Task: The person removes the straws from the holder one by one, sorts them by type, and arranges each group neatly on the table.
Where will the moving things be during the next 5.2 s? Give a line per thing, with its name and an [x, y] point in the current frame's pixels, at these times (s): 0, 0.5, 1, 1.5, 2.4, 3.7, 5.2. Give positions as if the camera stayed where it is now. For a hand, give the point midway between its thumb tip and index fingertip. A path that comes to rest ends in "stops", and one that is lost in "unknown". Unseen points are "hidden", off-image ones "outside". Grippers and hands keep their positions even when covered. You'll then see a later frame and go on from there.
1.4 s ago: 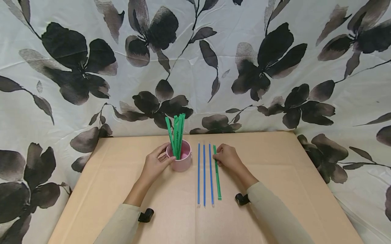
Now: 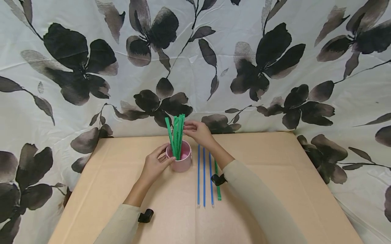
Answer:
green wrapped straw: hidden [181, 137] [186, 134] [196, 124] [221, 131] [225, 157] [223, 164]
right hand: [182, 127] [179, 127] [186, 122] [198, 110] [224, 117] [221, 142] [221, 150]

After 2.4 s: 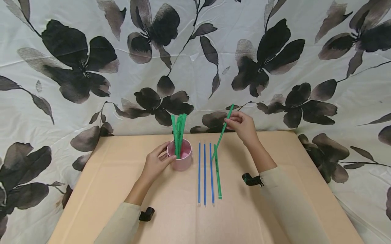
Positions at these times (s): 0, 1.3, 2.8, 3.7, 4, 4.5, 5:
green wrapped straw: [222, 132] [227, 157] [225, 165] [226, 165] [226, 164] [226, 163] [228, 160]
right hand: [226, 117] [222, 142] [222, 150] [220, 154] [221, 153] [220, 148] [208, 138]

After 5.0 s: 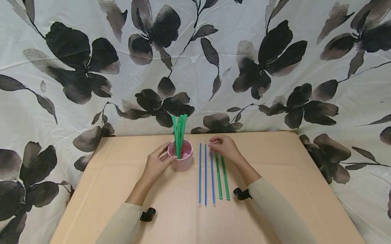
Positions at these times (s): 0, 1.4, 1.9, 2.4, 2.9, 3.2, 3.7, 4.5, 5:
green wrapped straw: hidden [184, 136] [189, 132] [195, 123] [205, 113] [214, 112] [225, 131] [230, 156] [232, 166]
right hand: [208, 143] [182, 128] [186, 122] [193, 113] [204, 100] [214, 98] [225, 115] [229, 139] [230, 149]

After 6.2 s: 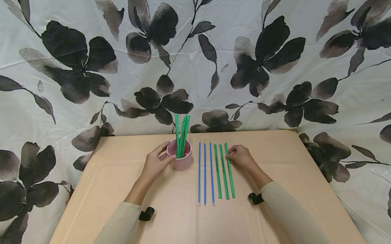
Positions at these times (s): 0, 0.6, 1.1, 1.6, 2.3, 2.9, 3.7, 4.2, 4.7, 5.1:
green wrapped straw: hidden hidden hidden hidden hidden [185, 138] [188, 136] [189, 136] [197, 129] [208, 123]
right hand: [226, 156] [227, 155] [228, 153] [220, 144] [193, 136] [184, 130] [187, 127] [189, 125] [199, 115] [212, 109]

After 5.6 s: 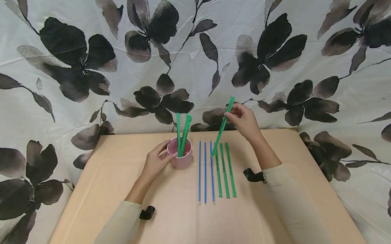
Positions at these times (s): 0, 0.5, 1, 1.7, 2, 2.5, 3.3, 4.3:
green wrapped straw: [222, 127] [234, 140] [238, 156] [237, 167] [237, 170] stops
right hand: [225, 112] [235, 123] [236, 138] [234, 151] [233, 153] [233, 155] [235, 154] [233, 157]

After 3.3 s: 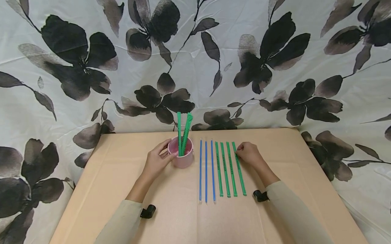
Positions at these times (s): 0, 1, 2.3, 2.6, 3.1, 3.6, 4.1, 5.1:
green wrapped straw: [186, 136] [186, 136] [186, 136] [186, 136] [187, 133] [192, 131] [197, 125] [229, 129]
right hand: [237, 152] [234, 154] [194, 131] [188, 128] [187, 125] [191, 122] [200, 110] [230, 111]

